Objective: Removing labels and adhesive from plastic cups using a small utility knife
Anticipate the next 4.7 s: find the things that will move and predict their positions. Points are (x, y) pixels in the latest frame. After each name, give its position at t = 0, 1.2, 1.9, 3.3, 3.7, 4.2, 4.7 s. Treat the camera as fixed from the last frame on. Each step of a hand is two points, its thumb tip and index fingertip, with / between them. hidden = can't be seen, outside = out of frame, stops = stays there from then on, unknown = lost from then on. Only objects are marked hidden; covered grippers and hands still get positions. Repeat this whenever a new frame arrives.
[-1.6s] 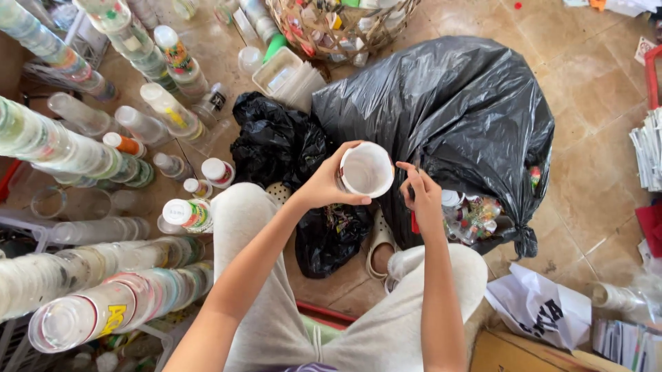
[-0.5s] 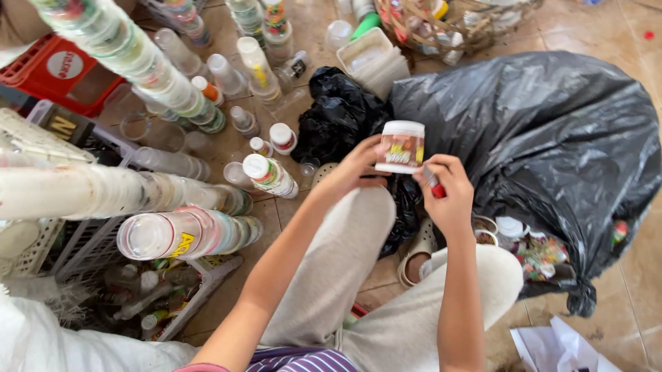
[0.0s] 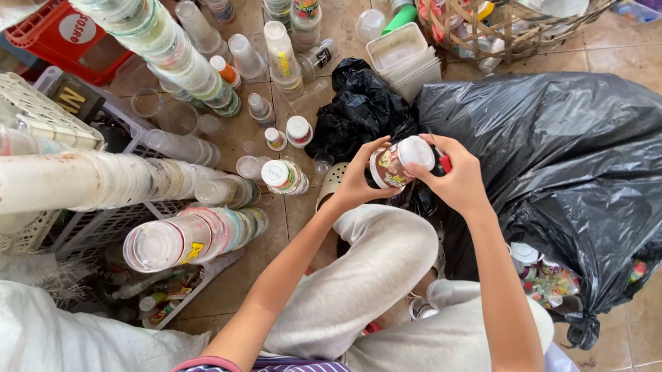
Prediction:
white plastic cup with brown label: (400, 162) (301, 125) stops
red utility knife: (443, 161) (340, 142) (373, 124) (481, 241) (480, 241) (525, 256) (522, 239)
white plastic cup with brown label: hidden hidden hidden (424, 301) (415, 300) (508, 294) (501, 282)
left hand: (400, 191)/(387, 136) (346, 168)/(321, 160) (361, 173)/(345, 164) (459, 240)/(467, 233) (462, 239)/(470, 233) (503, 275)/(497, 257) (494, 252)/(503, 236)
right hand: (407, 169)/(424, 138) (307, 144)/(306, 128) (351, 112)/(362, 81) (427, 298)/(436, 296) (408, 299)/(424, 295) (486, 303)/(520, 305) (486, 294)/(519, 294)

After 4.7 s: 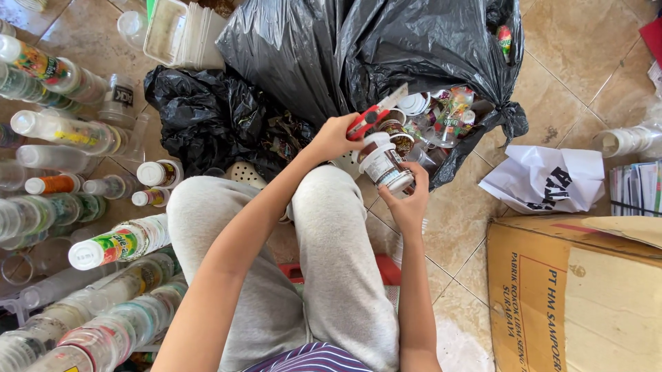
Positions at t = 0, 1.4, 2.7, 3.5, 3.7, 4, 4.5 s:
red utility knife: (374, 115) (224, 89) (254, 89) (371, 90) (364, 84) (339, 78) (265, 141)
white plastic cup with brown label: (385, 165) (291, 81) (263, 112) (235, 108) (231, 123) (224, 124) (212, 112)
left hand: (364, 146)/(362, 125) (261, 107)/(243, 103) (288, 141)/(252, 88) (263, 139)/(221, 75) (254, 147)/(214, 86) (247, 146)/(203, 92) (226, 107)/(193, 75)
right hand: (379, 187)/(402, 164) (301, 114)/(316, 60) (237, 139)/(250, 97) (386, 94)/(383, 64) (384, 86)/(369, 56) (347, 91)/(341, 58) (276, 152)/(269, 137)

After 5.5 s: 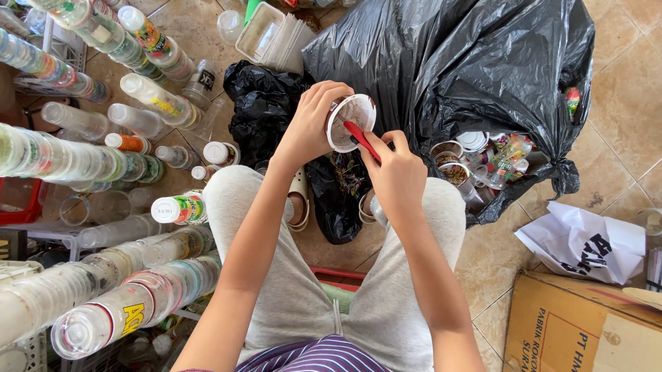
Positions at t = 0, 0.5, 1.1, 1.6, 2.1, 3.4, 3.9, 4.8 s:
red utility knife: (361, 139) (365, 139) (395, 147) (410, 147) (420, 141) (442, 108) (421, 98) hidden
white plastic cup with brown label: (350, 122) (341, 115) (336, 132) (352, 151) (350, 149) (347, 154) (352, 142) (450, 68)
left hand: (355, 127)/(351, 93) (350, 136)/(340, 90) (338, 156)/(326, 109) (354, 164)/(350, 132) (365, 140)/(352, 131) (356, 139)/(352, 131) (353, 129)/(349, 126) (341, 114)/(340, 118)
right hand: (361, 146)/(366, 135) (366, 147)/(370, 134) (395, 157)/(398, 146) (410, 156)/(415, 146) (419, 151)/(426, 140) (440, 126)/(446, 113) (420, 117)/(419, 107) (429, 89)/(457, 63)

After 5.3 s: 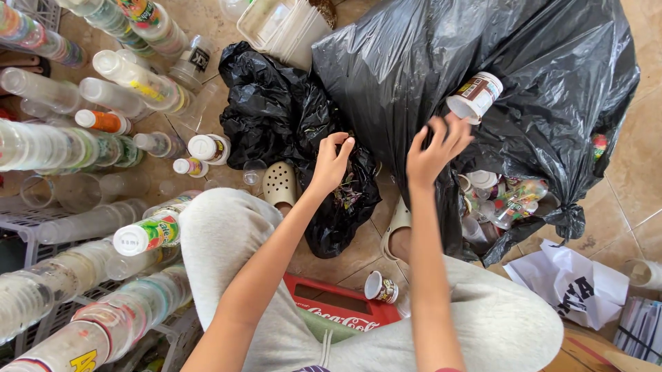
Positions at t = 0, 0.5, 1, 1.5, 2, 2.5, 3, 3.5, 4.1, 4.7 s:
clear plastic cup with green rim: hidden hidden (380, 189) (381, 168) (387, 177) (383, 167) (368, 167) (363, 170) (362, 178) (330, 184)
left hand: (353, 139)/(347, 135) (354, 140)/(348, 131) (351, 151)/(350, 135) (367, 198)/(378, 136) (372, 198)/(379, 148) (369, 152)/(373, 136) (346, 138)/(364, 143) (347, 138)/(359, 139) (351, 144)/(350, 139) (326, 162)/(317, 174)
right hand: (425, 131)/(430, 123) (381, 172)/(384, 175) (392, 197)/(390, 202) (396, 188)/(390, 188) (398, 188)/(404, 190) (402, 180)/(416, 171) (376, 187)/(380, 186) (357, 189)/(393, 157) (358, 199)/(381, 169) (373, 189)/(371, 178)

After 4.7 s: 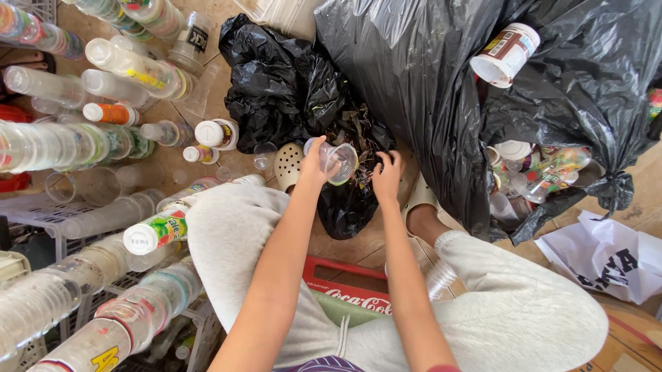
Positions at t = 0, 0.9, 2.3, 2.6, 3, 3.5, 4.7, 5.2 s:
clear plastic cup with green rim: (333, 161) (330, 173) (334, 171) (333, 173) (335, 172) (334, 172) (336, 165) (353, 150)
left hand: (326, 137)/(319, 151) (323, 150)/(308, 167) (325, 148)/(315, 164) (325, 148)/(315, 165) (326, 147)/(315, 165) (326, 149)/(315, 166) (323, 140)/(317, 161) (346, 125)/(355, 137)
right hand: (379, 162)/(376, 151) (385, 176)/(387, 152) (373, 136)/(371, 137) (365, 134)/(359, 128) (371, 143)/(358, 133) (364, 182)/(361, 173) (359, 152)/(357, 147) (369, 147)/(372, 145)

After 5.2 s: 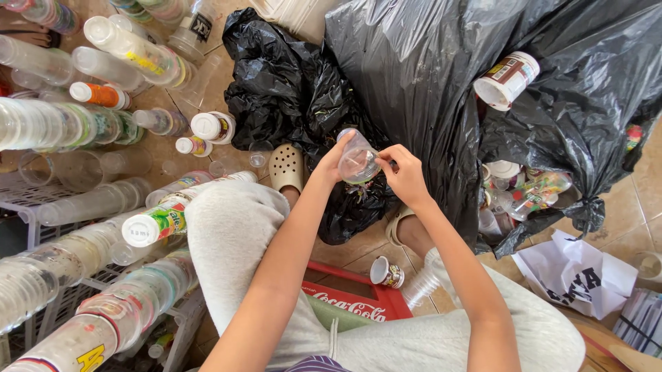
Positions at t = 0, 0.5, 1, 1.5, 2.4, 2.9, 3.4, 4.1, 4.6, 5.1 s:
clear plastic cup with green rim: (357, 158) (374, 139) (379, 146) (374, 157) (363, 150) (374, 144) (383, 140) (409, 142) (417, 140) (362, 70)
left hand: (352, 132)/(357, 144) (363, 110)/(368, 113) (357, 102)/(352, 97) (358, 120)/(350, 95) (356, 117)/(348, 118) (362, 110)/(365, 118) (370, 105)/(383, 109) (412, 99)/(418, 111) (412, 102)/(416, 107) (334, 46)/(349, 36)
right hand: (376, 158)/(380, 156) (387, 166)/(403, 156) (373, 192)/(375, 193) (388, 185)/(390, 178) (402, 205)/(400, 202) (437, 174)/(448, 166) (557, 186)/(563, 185) (406, 269)/(402, 267) (392, 267)/(386, 265) (496, 202)/(490, 195)

